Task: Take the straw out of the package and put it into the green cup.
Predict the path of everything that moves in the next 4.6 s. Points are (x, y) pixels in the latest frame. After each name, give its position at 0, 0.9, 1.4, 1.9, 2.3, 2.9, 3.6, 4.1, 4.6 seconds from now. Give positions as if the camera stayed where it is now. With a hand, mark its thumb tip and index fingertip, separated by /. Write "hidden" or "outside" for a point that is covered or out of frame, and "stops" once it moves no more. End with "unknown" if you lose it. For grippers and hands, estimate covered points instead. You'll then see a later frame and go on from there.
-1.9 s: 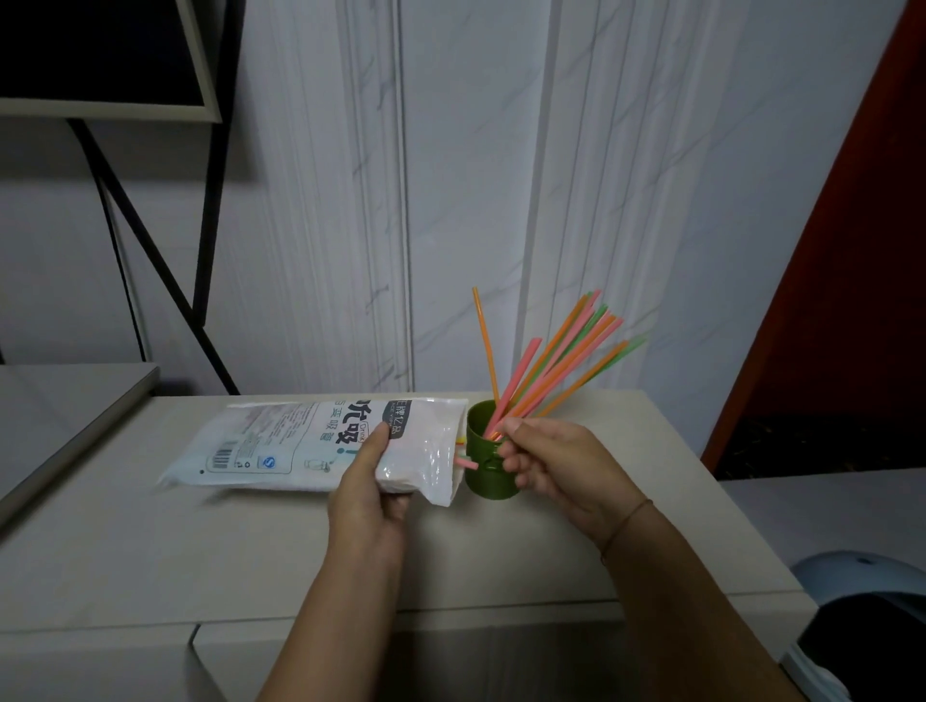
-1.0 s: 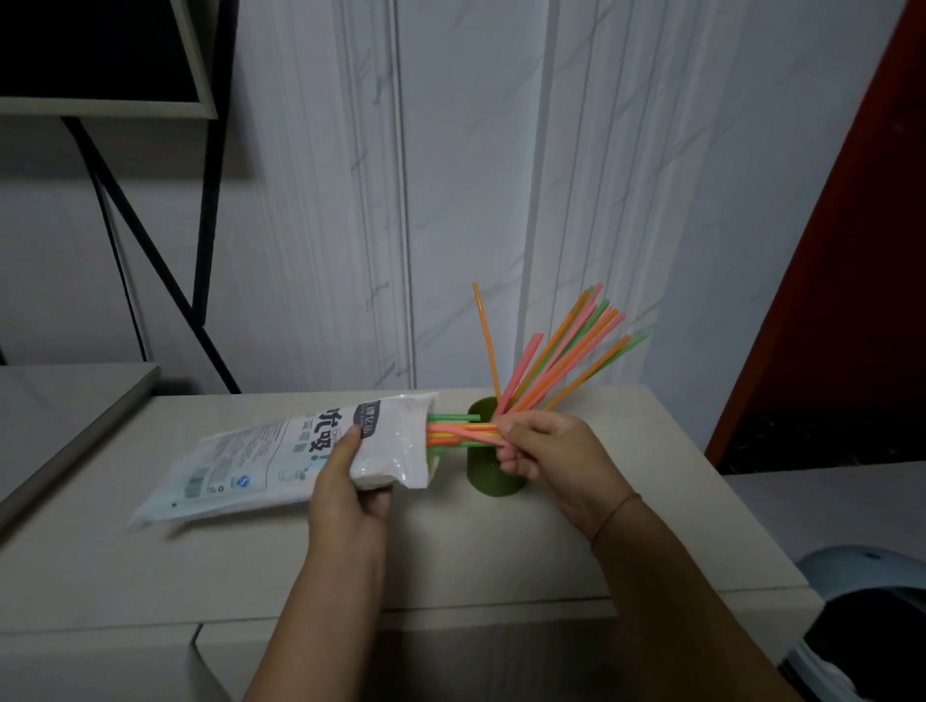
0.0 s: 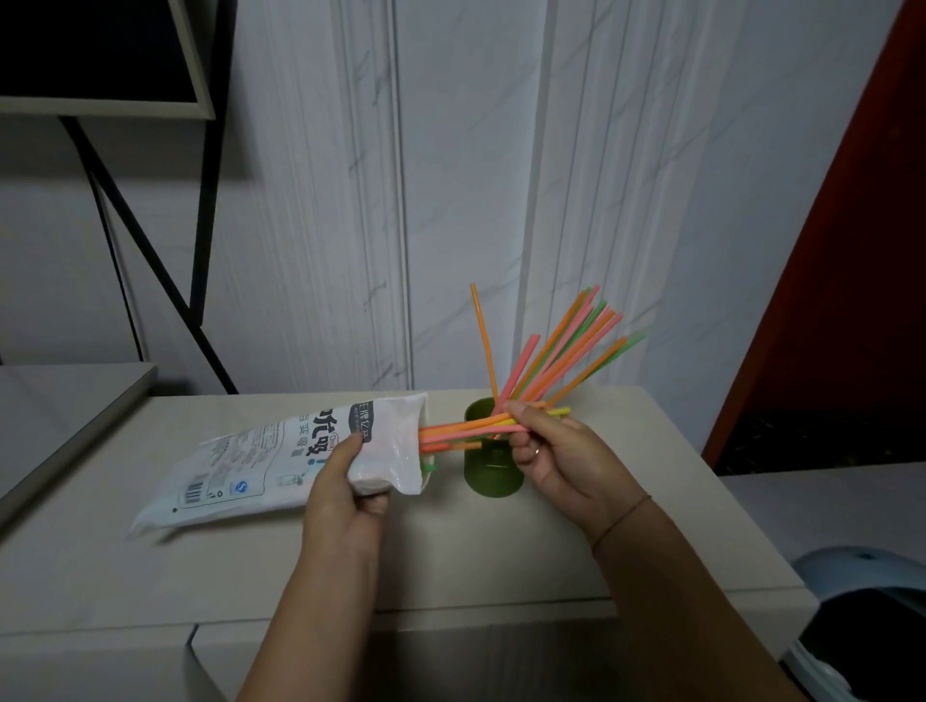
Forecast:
white plastic straw package: (287, 462) (301, 459) (269, 471) (277, 469) (290, 459) (299, 455) (283, 408) (273, 398) (300, 448)
bunch of orange, pink, green and yellow straws: (477, 428) (518, 409) (597, 395) (610, 385) (575, 381) (580, 387) (589, 383) stops
bunch of green, orange and yellow straws: hidden hidden hidden hidden hidden hidden hidden (482, 459) (471, 428)
left hand: (370, 430)/(353, 419) (388, 435)/(374, 428) (353, 435)/(336, 428) (361, 437)/(347, 433) (367, 430)/(351, 422) (366, 422)/(346, 419) (397, 416)/(367, 402) (394, 411)/(357, 394) (377, 425)/(359, 416)
right hand: (505, 405)/(492, 406) (497, 398)/(490, 402) (595, 376)/(590, 383) (596, 373)/(594, 383) (540, 389)/(540, 397) (517, 417)/(528, 415) (494, 416)/(452, 433) (476, 434)/(462, 446) (487, 411)/(484, 413)

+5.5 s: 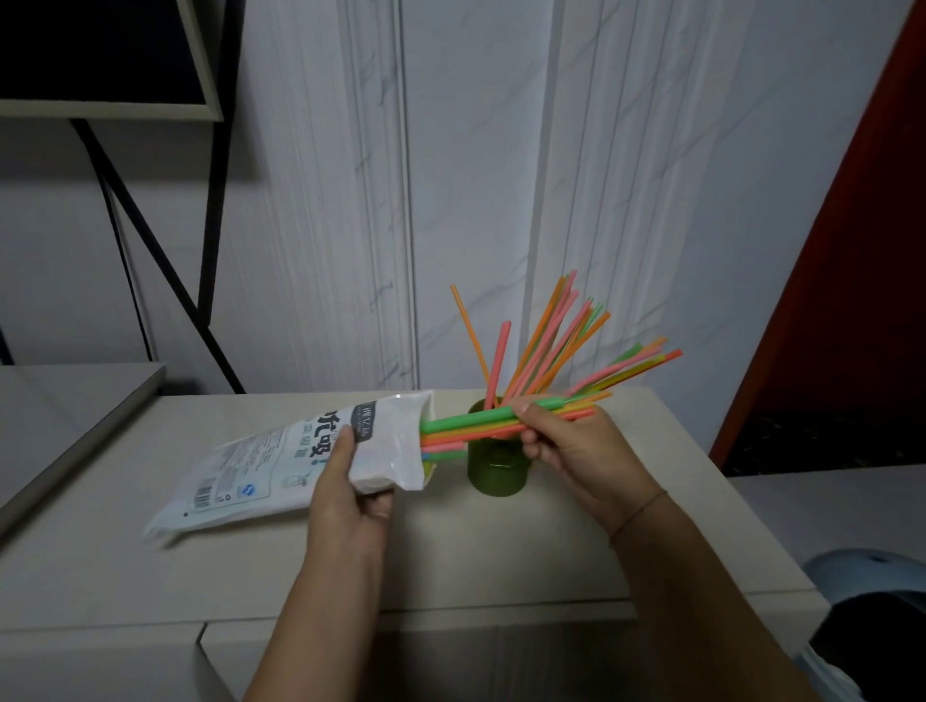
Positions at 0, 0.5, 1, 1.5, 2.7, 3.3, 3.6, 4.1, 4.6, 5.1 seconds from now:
white plastic straw package: (295, 460) (329, 455) (305, 466) (294, 472) (310, 465) (290, 458) (275, 419) (273, 464) (315, 464) (297, 470)
bunch of green, orange and yellow straws: (499, 420) (540, 405) (571, 399) (642, 386) (566, 376) (570, 387) (570, 387) (570, 387) (570, 387) hidden
small bunch of pink and green straws: hidden hidden hidden (447, 441) (458, 448) (464, 453) (482, 467) (472, 438) (525, 416) (620, 396)
left hand: (364, 421)/(346, 421) (408, 435)/(393, 427) (374, 430)/(362, 429) (364, 432)/(352, 431) (377, 434)/(366, 431) (371, 426)/(354, 422) (380, 415)/(354, 408) (349, 428)/(339, 422) (392, 442)/(377, 435) (371, 441)/(353, 437)
right hand: (515, 403)/(507, 407) (486, 411)/(482, 414) (541, 384)/(540, 398) (600, 375)/(596, 384) (555, 383)/(553, 401) (532, 419)/(525, 442) (492, 426)/(475, 458) (529, 422)/(522, 426) (481, 413)/(469, 411) (598, 380)/(589, 381)

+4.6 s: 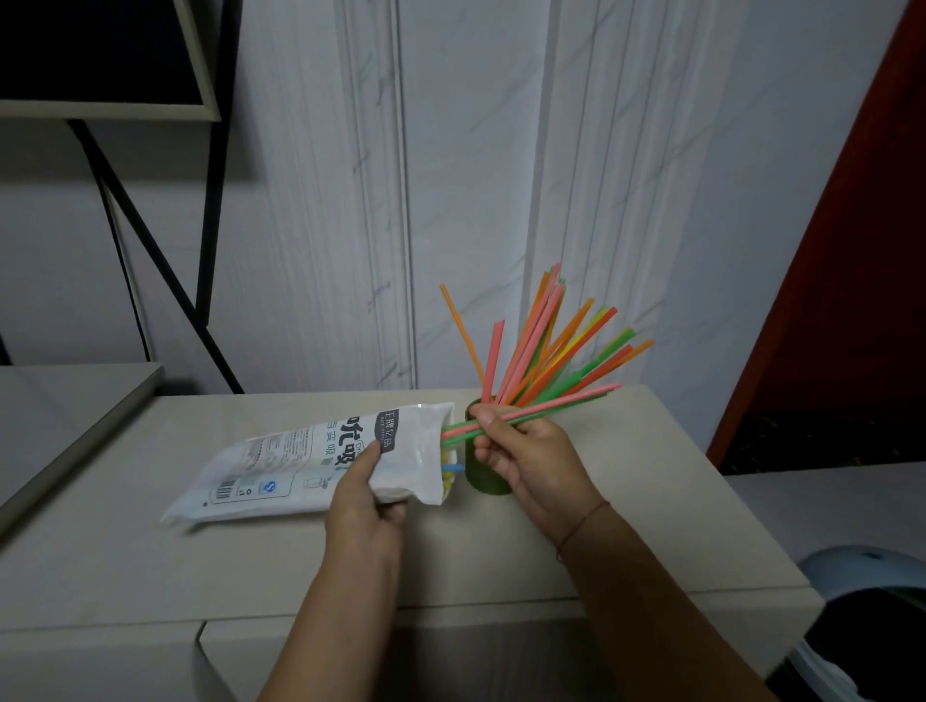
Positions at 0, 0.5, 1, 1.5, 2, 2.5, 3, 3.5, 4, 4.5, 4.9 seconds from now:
white plastic straw package: (313, 463) (295, 469) (305, 466) (309, 462) (275, 399) (249, 395) (304, 459) (280, 472) (294, 468) (277, 465) (299, 461)
small bunch of pink and green straws: (521, 414) (616, 394) (565, 384) (562, 387) (569, 389) (569, 389) (569, 389) (569, 389) hidden hidden hidden
bunch of yellow and blue straws: hidden hidden hidden hidden hidden (471, 462) (464, 434) (477, 427) (510, 409) (544, 405) (545, 397)
left hand: (390, 441)/(375, 434) (368, 440)/(351, 436) (380, 441)/(362, 436) (378, 434)/(359, 428) (385, 411)/(357, 400) (374, 406)/(338, 391) (376, 437)/(361, 426) (356, 438)/(340, 432) (368, 437)/(352, 434) (358, 438)/(344, 428) (378, 441)/(359, 437)
right hand: (478, 412)/(466, 410) (594, 379)/(586, 379) (543, 403)/(534, 409) (526, 422)/(531, 437) (480, 432)/(452, 457) (458, 435)/(448, 450) (484, 411)/(481, 410) (494, 403)/(491, 398) (508, 391)/(502, 389) (563, 373)/(555, 380) (513, 391)/(511, 393)

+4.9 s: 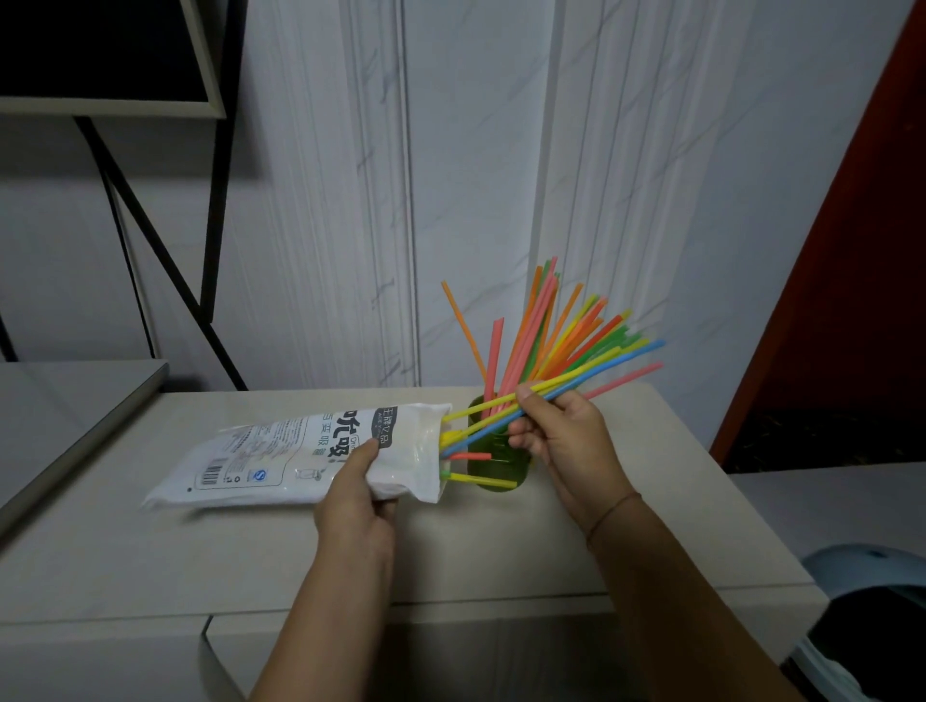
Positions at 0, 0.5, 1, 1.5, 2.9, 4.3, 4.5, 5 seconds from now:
white plastic straw package: (304, 457) (272, 468) (294, 464) (297, 457) (302, 447) (312, 449) (313, 451) (323, 447)
bunch of yellow and blue straws: (550, 394) (638, 379) (589, 370) (572, 375) stops
bunch of mostly yellow straws: hidden hidden hidden hidden (473, 423) (502, 417) (503, 415) (542, 402)
left hand: (382, 437)/(364, 434) (353, 440)/(334, 442) (369, 439)/(349, 437) (369, 430)/(349, 426) (378, 430)/(362, 422) (396, 431)/(373, 422) (393, 432)/(374, 424) (407, 438)/(380, 428)
right hand: (518, 388)/(515, 390) (619, 365)/(614, 371) (546, 394)/(542, 400) (524, 425)/(539, 419) (502, 400)/(495, 402) (475, 417)/(468, 409) (476, 412)/(470, 410) (487, 402)/(482, 403)

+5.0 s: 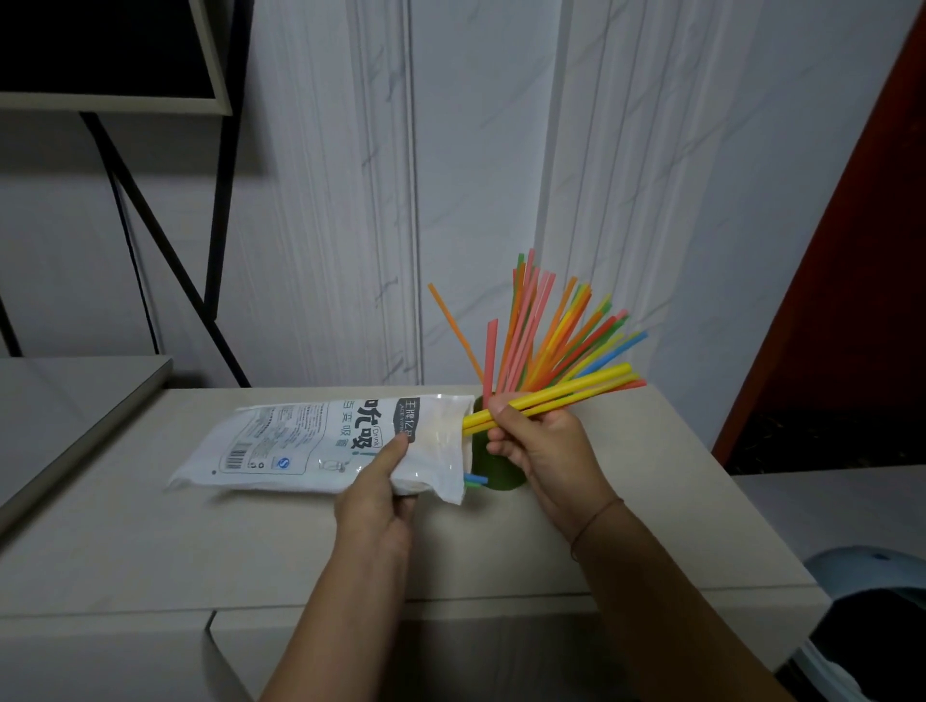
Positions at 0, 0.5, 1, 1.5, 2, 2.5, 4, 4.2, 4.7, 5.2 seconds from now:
white plastic straw package: (327, 444) (293, 457) (306, 455) (315, 450) (314, 448) (274, 367) (305, 450) (318, 450) (316, 448) (307, 452)
bunch of mostly yellow straws: (547, 401) (619, 388) (576, 377) stops
bunch of green and blue straws: hidden hidden hidden hidden hidden (488, 459) (501, 415) (507, 420) (509, 418) (531, 407)
left hand: (411, 435)/(384, 426) (378, 434)/(356, 431) (388, 434)/(366, 429) (386, 423)/(369, 419) (386, 418)/(370, 414) (413, 398)/(378, 381) (380, 434)/(363, 425) (389, 436)/(369, 427) (391, 432)/(374, 424) (383, 432)/(366, 429)
right hand: (491, 401)/(486, 401) (588, 377)/(586, 377) (534, 393)/(532, 399) (554, 380)/(554, 396) (534, 418)/(543, 439) (480, 425)/(455, 453) (537, 390)/(536, 393) (506, 401)/(500, 402) (495, 401)/(491, 400) (524, 385)/(522, 389)

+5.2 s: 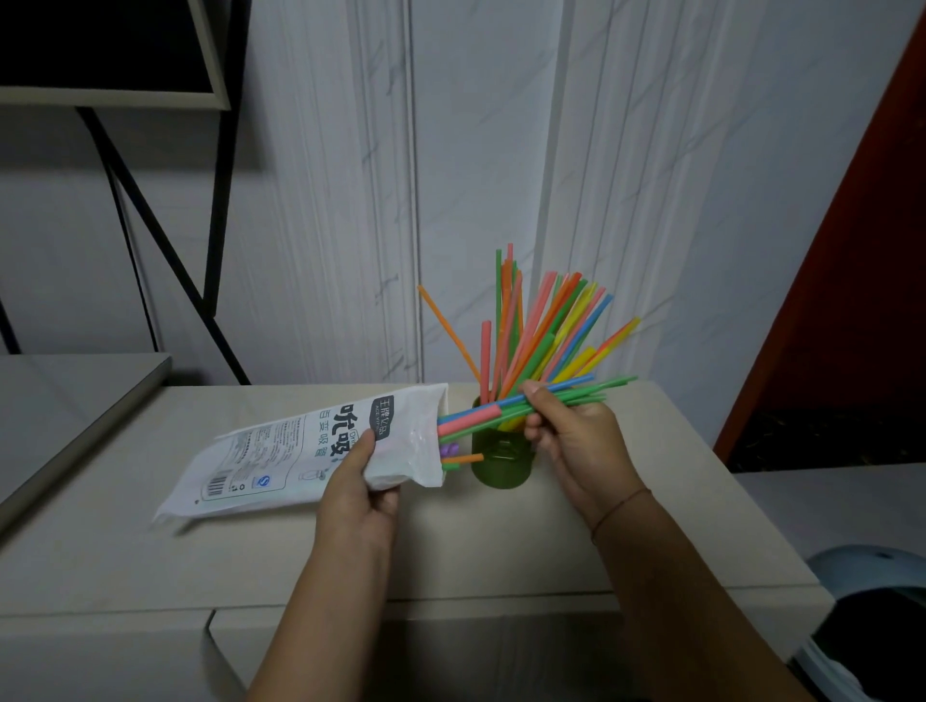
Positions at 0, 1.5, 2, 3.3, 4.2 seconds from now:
white plastic straw package: (307, 450) (263, 471) (278, 466) (278, 446) (299, 443)
bunch of green and blue straws: (532, 405) (622, 384) (583, 365) (574, 367) (574, 367)
bunch of pink and purple straws: hidden (431, 435) (443, 439) (470, 452) (490, 424)
left hand: (383, 430)/(367, 427) (348, 438)/(331, 439) (359, 438)/(344, 441) (370, 428)/(347, 424) (376, 427)/(358, 420)
right hand: (526, 383)/(523, 387) (614, 362)/(610, 376) (556, 362)/(558, 374) (511, 421)/(498, 453) (518, 401)/(513, 403)

